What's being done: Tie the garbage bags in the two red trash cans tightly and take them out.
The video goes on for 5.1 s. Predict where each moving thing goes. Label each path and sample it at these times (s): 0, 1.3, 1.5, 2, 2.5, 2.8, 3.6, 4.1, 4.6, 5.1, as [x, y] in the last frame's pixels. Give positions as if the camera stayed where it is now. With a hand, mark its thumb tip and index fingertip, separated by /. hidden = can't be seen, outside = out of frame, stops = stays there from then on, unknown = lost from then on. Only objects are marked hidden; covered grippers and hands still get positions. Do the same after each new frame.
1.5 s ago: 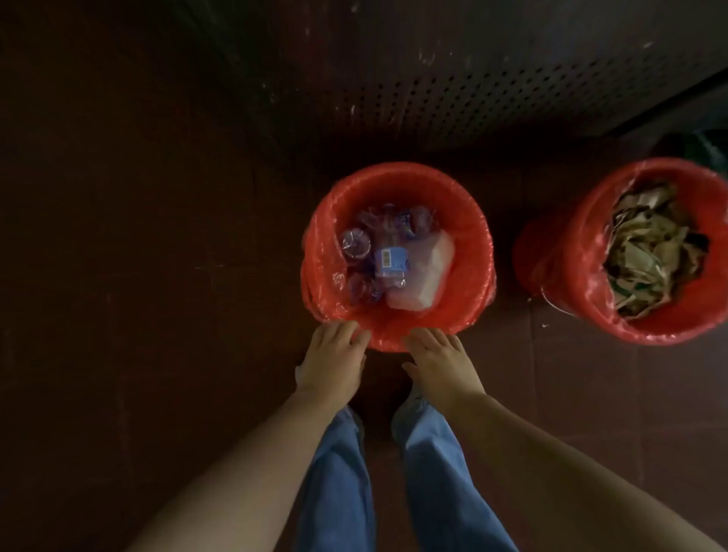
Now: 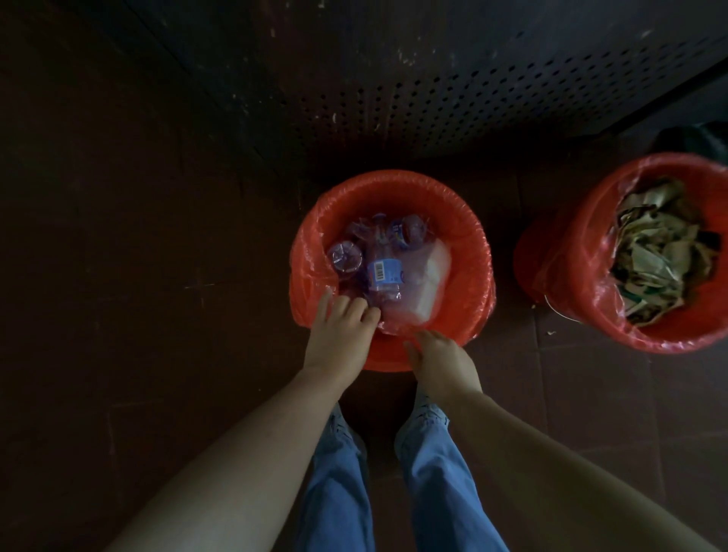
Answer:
red garbage bag of plastic bottles: [392, 259] [389, 256] [371, 261] [375, 262] [375, 258] [360, 252] [359, 260] [377, 261] [385, 263] [389, 272]
left hand: [363, 328]/[372, 310] [370, 310]/[370, 284] [345, 308]/[341, 283] [334, 297]/[330, 272] [326, 284]/[318, 252] [316, 283]/[303, 247] [303, 255]/[288, 247] [327, 241]/[332, 242] [331, 284]/[310, 274] [337, 290]/[339, 304]
right hand: [410, 339]/[409, 336] [444, 273]/[434, 280] [386, 284]/[392, 289] [414, 263]/[421, 257] [424, 240]/[417, 234] [376, 299]/[365, 303] [379, 303]/[390, 309] [423, 273]/[421, 280] [445, 281]/[447, 292] [449, 286]/[459, 314]

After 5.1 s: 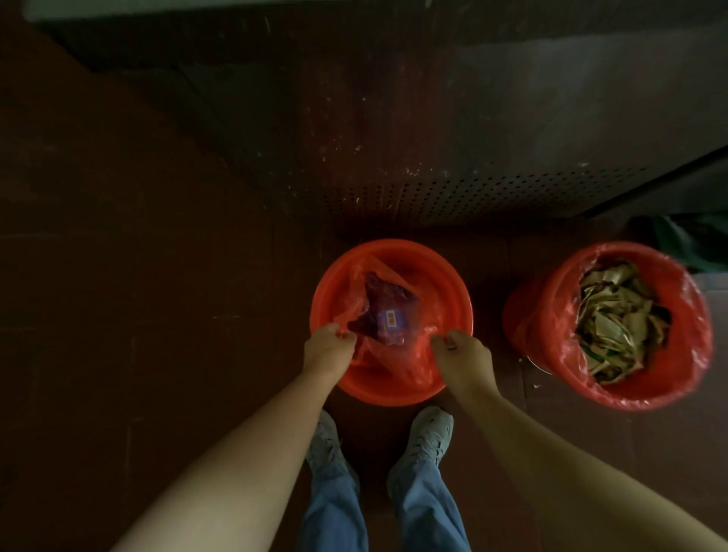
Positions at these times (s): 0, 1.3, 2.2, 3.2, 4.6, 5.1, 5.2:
left hand: [349, 332]/[350, 343] [390, 349]/[388, 348] [311, 302]/[309, 315] [374, 334]/[383, 324] [326, 303]/[321, 305] [336, 300]/[333, 291] [342, 298]/[337, 294]
right hand: [435, 336]/[441, 358] [397, 346]/[391, 346] [484, 333]/[487, 343] [409, 328]/[386, 314] [454, 318]/[459, 300] [466, 317]/[468, 312] [465, 313]/[465, 311]

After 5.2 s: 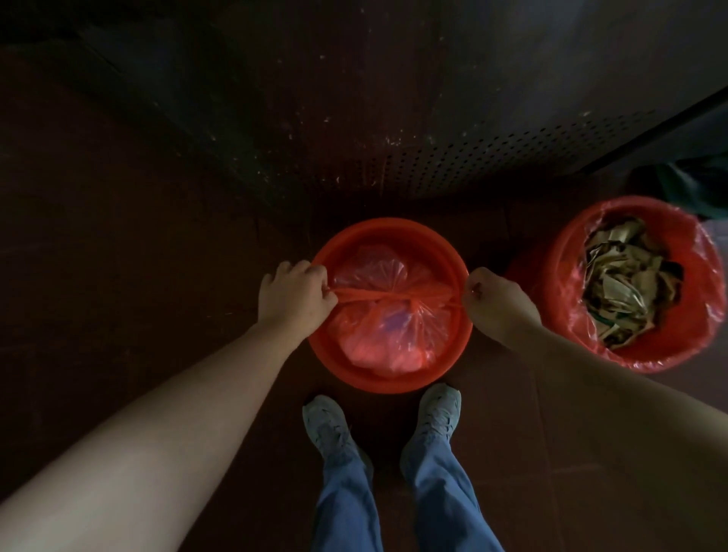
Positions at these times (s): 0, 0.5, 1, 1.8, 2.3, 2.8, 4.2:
red garbage bag of cardboard scraps: [635, 285] [635, 285] [635, 285] [635, 285] [635, 285] [638, 284] [583, 278]
left hand: [331, 289]/[325, 286] [373, 308]/[369, 310] [405, 298]/[400, 282] [616, 353]/[606, 335] [670, 368]/[655, 348] [675, 327]/[653, 303] [645, 348]/[645, 348]
right hand: [464, 293]/[464, 290] [427, 310]/[416, 304] [490, 316]/[481, 319] [724, 387]/[726, 396] outside outside [686, 335]/[677, 333]

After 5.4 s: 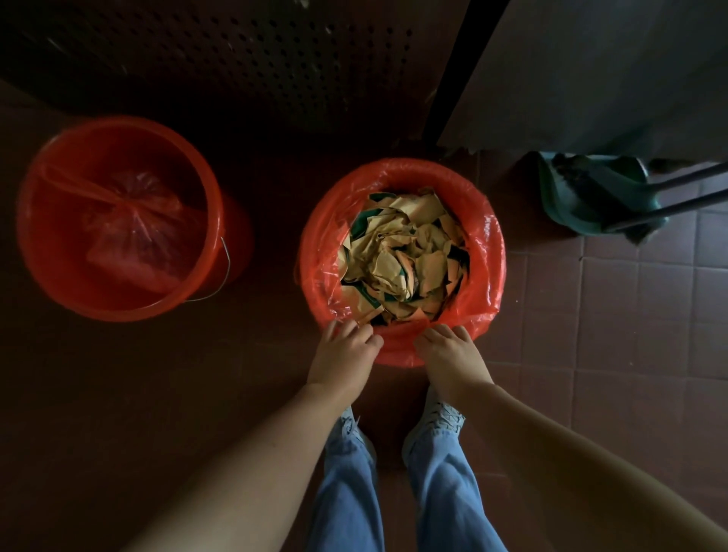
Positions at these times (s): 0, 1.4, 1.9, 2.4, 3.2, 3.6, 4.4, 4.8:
red garbage bag of cardboard scraps: [403, 262] [402, 260] [392, 269] [392, 266] [408, 239] [417, 234] [402, 242] [401, 247]
left hand: [360, 349]/[374, 347] [307, 226]/[306, 231] [358, 239]/[361, 237] [300, 235]/[288, 232] [358, 159]/[367, 164] [403, 214]/[429, 208] [419, 250]/[401, 254] [347, 215]/[336, 220]
right hand: [432, 356]/[422, 351] [512, 240]/[504, 240] [436, 254]/[430, 256] [464, 247]/[482, 229] [504, 183]/[495, 219] [494, 252]/[470, 226] [427, 266]/[437, 258] [507, 250]/[497, 259]

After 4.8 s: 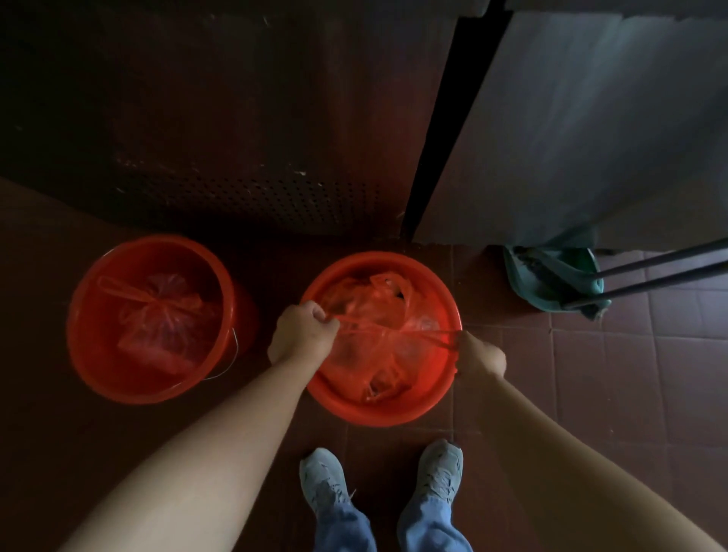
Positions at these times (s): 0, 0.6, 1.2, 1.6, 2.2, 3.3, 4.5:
red garbage bag of cardboard scraps: [380, 336] [374, 337] [374, 339] [376, 340] [381, 339] [364, 328] [303, 399]
left hand: [333, 318]/[324, 322] [339, 332]/[347, 327] [389, 361]/[388, 351] [387, 355]/[384, 366] [338, 325]/[322, 312] [374, 371]/[375, 366] [186, 414]/[205, 403]
right hand: [460, 341]/[453, 349] [453, 341]/[451, 339] [403, 360]/[387, 335] [391, 362]/[395, 363] [462, 334]/[472, 326] [376, 346]/[372, 357] [285, 279]/[296, 312]

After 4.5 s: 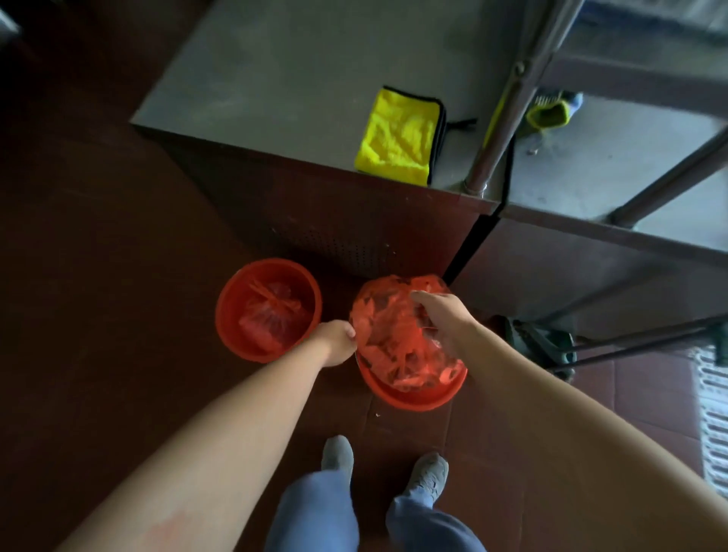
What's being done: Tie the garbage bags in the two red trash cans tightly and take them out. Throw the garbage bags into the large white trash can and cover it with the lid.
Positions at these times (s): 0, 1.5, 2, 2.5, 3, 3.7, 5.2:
red garbage bag of plastic bottles: [270, 315] [272, 319] [278, 318] [293, 326] [301, 322] [294, 329] [287, 432]
red garbage bag of cardboard scraps: [406, 333] [231, 397] [234, 381] [241, 392] [259, 388] [264, 391] outside
left hand: [353, 337]/[352, 339] [185, 294]/[183, 299] [203, 251]/[209, 257] [247, 283]/[258, 282] [263, 286]/[271, 282] [278, 306]/[290, 300] [83, 533]/[85, 523]
right hand: [407, 295]/[412, 305] [301, 378]/[291, 380] [253, 424]/[245, 418] [257, 417]/[254, 414] [259, 407]/[256, 404] [260, 407]/[256, 405] outside

